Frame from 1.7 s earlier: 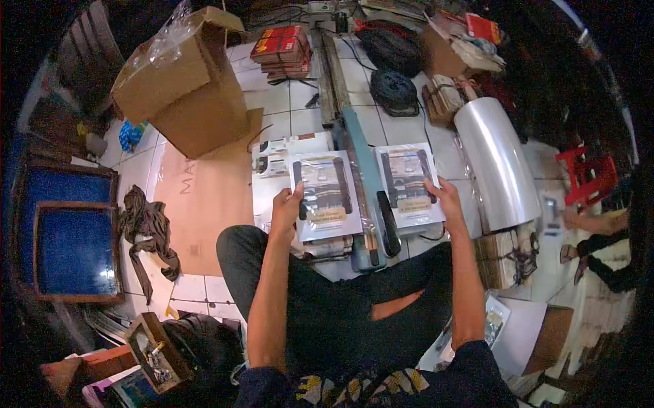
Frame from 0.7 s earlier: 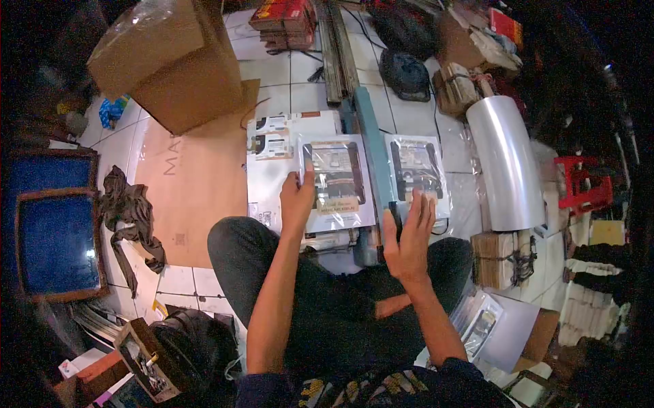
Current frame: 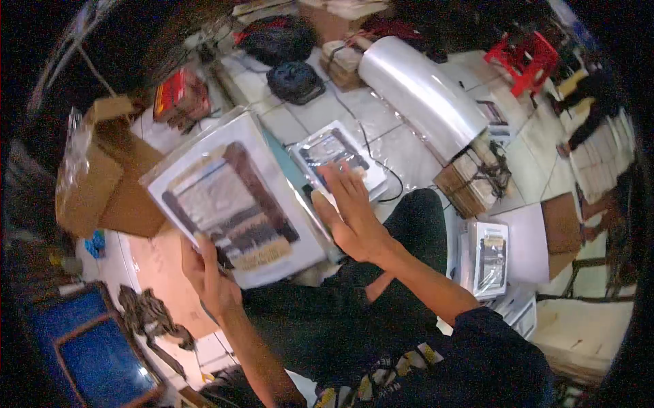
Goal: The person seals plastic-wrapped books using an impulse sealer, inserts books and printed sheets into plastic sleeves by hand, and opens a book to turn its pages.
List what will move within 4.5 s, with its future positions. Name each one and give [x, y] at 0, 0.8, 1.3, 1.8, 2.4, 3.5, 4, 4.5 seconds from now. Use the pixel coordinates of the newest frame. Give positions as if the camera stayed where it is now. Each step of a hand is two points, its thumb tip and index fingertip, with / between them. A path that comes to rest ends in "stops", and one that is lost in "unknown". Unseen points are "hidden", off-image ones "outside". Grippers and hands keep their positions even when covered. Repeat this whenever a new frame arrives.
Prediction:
plastic-wrapped white book: [235, 204] [476, 224] [494, 255] stops
plastic-wrapped white book: [335, 158] [335, 158] [335, 158] [344, 159] [423, 232] [352, 268] [273, 210] [284, 212]
teal impulse sealer: [296, 178] [301, 191] [301, 191] [301, 191] [301, 191] [301, 191] [301, 191] [280, 193]
left hand: [204, 235]/[201, 212] [462, 238]/[448, 220] [412, 286]/[412, 268] [372, 289]/[375, 280] [398, 241]/[414, 233] [328, 262]/[313, 262] [253, 207]/[245, 212] [253, 206]/[244, 211]
right hand: [315, 200]/[331, 163] [510, 230]/[510, 216] [509, 235]/[523, 224] [369, 159]/[376, 158] [458, 246]/[459, 238] [390, 243]/[389, 240] [313, 182]/[310, 181] [302, 202]/[316, 174]

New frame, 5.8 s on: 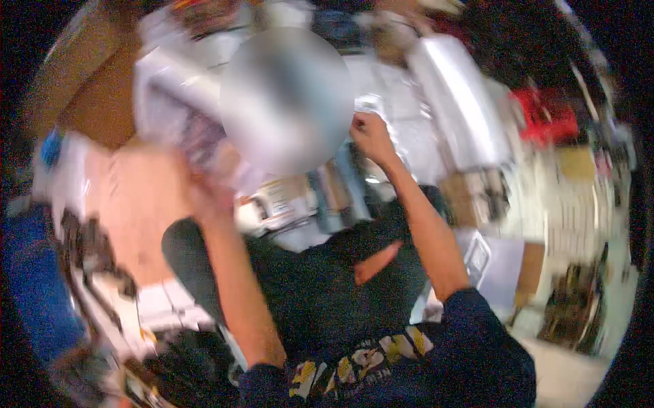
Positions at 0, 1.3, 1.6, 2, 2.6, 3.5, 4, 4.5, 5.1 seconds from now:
plastic-wrapped white book: [194, 117] [470, 267] [471, 270] [471, 326] [486, 361] [493, 360] stops
stack of plastic-wrapped books: [462, 250] hidden [442, 301] [481, 294] [467, 333] [471, 347] stops
white paperback book: hidden hidden hidden hidden [500, 147] [500, 147] [498, 143] [505, 143] [473, 229]
white paperback book: hidden hidden hidden hidden hidden hidden hidden [514, 158] [494, 241]
left hand: [181, 153]/[188, 134] [454, 267]/[446, 268] [457, 262]/[453, 264] [443, 330]/[433, 316] [486, 363]/[482, 334] [437, 306]/[433, 303] [425, 300]/[426, 297] [440, 294]/[437, 291] [460, 214]/[444, 209]
right hand: [342, 120]/[344, 119] [485, 273]/[465, 273] [475, 284]/[465, 270] [479, 353]/[480, 337] [489, 368]/[477, 364] [529, 295]/[531, 294] [507, 151]/[503, 165] [502, 149]/[513, 154] [496, 251]/[497, 229]

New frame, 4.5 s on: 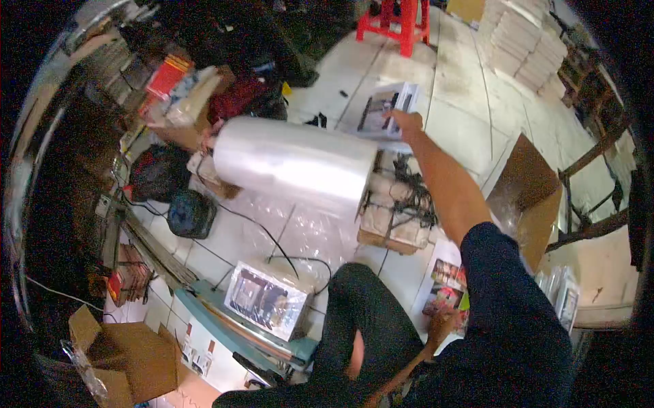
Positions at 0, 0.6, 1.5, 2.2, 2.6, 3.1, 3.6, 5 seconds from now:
white paperback book: [382, 110] [378, 310] [376, 352] [360, 377] [337, 375] [338, 362] [369, 374] [285, 246]
white paperback book: [407, 107] [427, 281] [354, 319] [354, 319] [354, 319] [354, 319] [354, 319] [373, 343]
clear plastic wrapper: hidden hidden hidden [381, 289] [362, 358] [347, 393] [417, 306] [391, 325]
left hand: [457, 309]/[456, 305] [338, 331]/[344, 309] [386, 366]/[345, 357] [364, 401]/[333, 376] [342, 391]/[319, 370] [340, 394]/[331, 374] outside/[345, 391] [368, 353]/[342, 347]
right hand: [383, 123]/[402, 105] [406, 328]/[413, 276] [399, 340]/[428, 314] [382, 272]/[378, 267] [361, 377]/[352, 362] [348, 396]/[333, 397] [425, 249]/[424, 246] [301, 238]/[299, 212]

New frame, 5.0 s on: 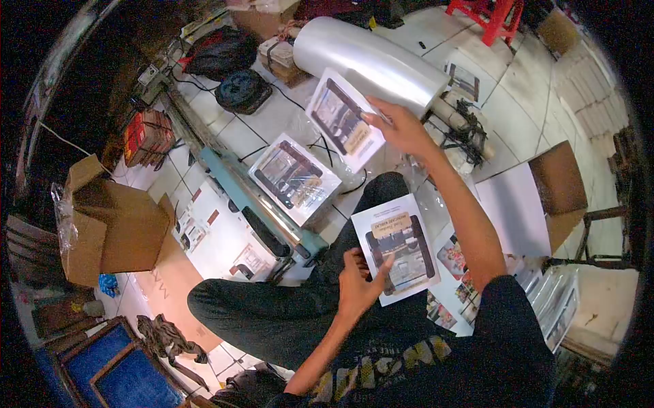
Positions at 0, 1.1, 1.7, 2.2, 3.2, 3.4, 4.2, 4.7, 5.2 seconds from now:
white paperback book: [345, 119] [363, 173] stops
white paperback book: [395, 249] [386, 251] [384, 257] [381, 269] [387, 190] [351, 118] [352, 137] stops
white paperback book: [463, 82] [463, 82] [463, 82] [463, 82] [463, 82] [463, 82] [464, 80] [457, 72] [450, 66]
left hand: [387, 260]/[361, 245] [368, 236]/[365, 234] [354, 234]/[363, 236] [393, 281]/[386, 254] [351, 219]/[370, 177] [357, 231]/[357, 204] [365, 263]/[359, 260] stops
right hand: [366, 115]/[370, 95] [389, 260]/[383, 249] [433, 245]/[432, 238] [386, 273]/[374, 267] [420, 177]/[408, 169] [377, 109]/[384, 89] [467, 83]/[466, 90] [463, 81]/[460, 79] [456, 68]/[448, 69]

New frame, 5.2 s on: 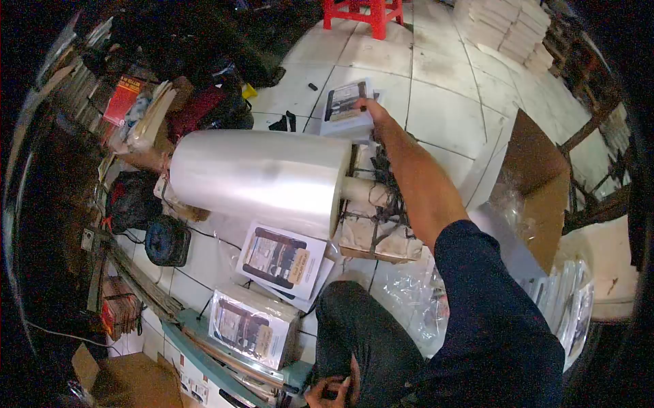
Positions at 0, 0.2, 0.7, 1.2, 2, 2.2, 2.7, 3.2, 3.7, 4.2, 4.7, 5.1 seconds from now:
white paperback book: [347, 102] [343, 102] [354, 86] [474, 67] outside outside outside outside outside [383, 399] [388, 396] outside
white paperback book: hidden hidden hidden [389, 39] [390, 351] stops
clear plastic wrapper: hidden hidden hidden hidden hidden hidden hidden hidden hidden [432, 380] outside outside
left hand: [348, 380]/[340, 379] [347, 378]/[339, 378] [346, 381]/[340, 380] [353, 385]/[345, 375] outside/[313, 405] outside unknown
right hand: [355, 101]/[348, 105] [352, 100]/[347, 101] [366, 86]/[369, 88] [504, 97]/[470, 77] [389, 398]/[380, 390] [389, 400]/[377, 393] unknown

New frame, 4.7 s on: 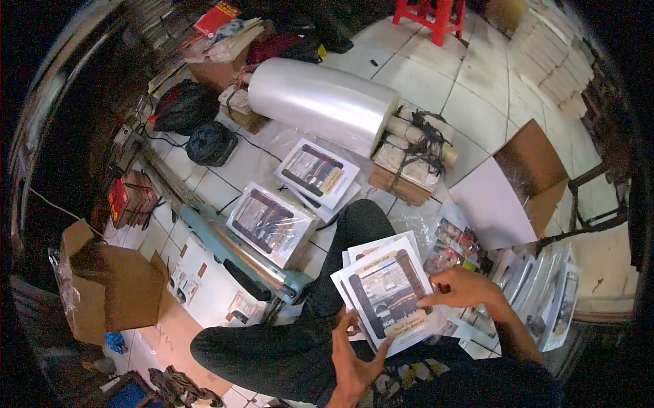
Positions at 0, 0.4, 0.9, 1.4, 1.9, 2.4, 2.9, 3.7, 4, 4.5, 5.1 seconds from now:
white paperback book: [390, 298] [377, 297] [363, 295] [365, 286] [362, 275] [360, 271] [361, 267] [322, 307] [342, 251] [304, 154] [309, 176]
white paperback book: [342, 286] [342, 286] [342, 286] [342, 286] [342, 286] [342, 286] [342, 286] [342, 286] [342, 286] [378, 294] [364, 287]
clear plastic wrapper: [404, 308] [372, 332] [364, 331] [371, 326] [377, 321] [373, 317] [393, 300] [450, 219] [447, 235] stops
left hand: [389, 337]/[351, 312] [376, 330]/[360, 298] [345, 336]/[347, 307] [358, 326]/[336, 299] [364, 317]/[338, 287] [360, 310]/[335, 282] [363, 284]/[336, 275] [302, 347]/[282, 327] [345, 295]/[317, 274] [372, 302]/[330, 293] [352, 287]/[333, 272]
right hand: [423, 302]/[440, 297] [391, 340]/[396, 330] [365, 337]/[376, 330] [373, 337]/[378, 329] [374, 320]/[381, 309] [381, 310]/[389, 303] [392, 308]/[399, 277] [468, 213]/[471, 201] [395, 272]/[391, 223] [312, 148]/[313, 125] [382, 285]/[389, 276]

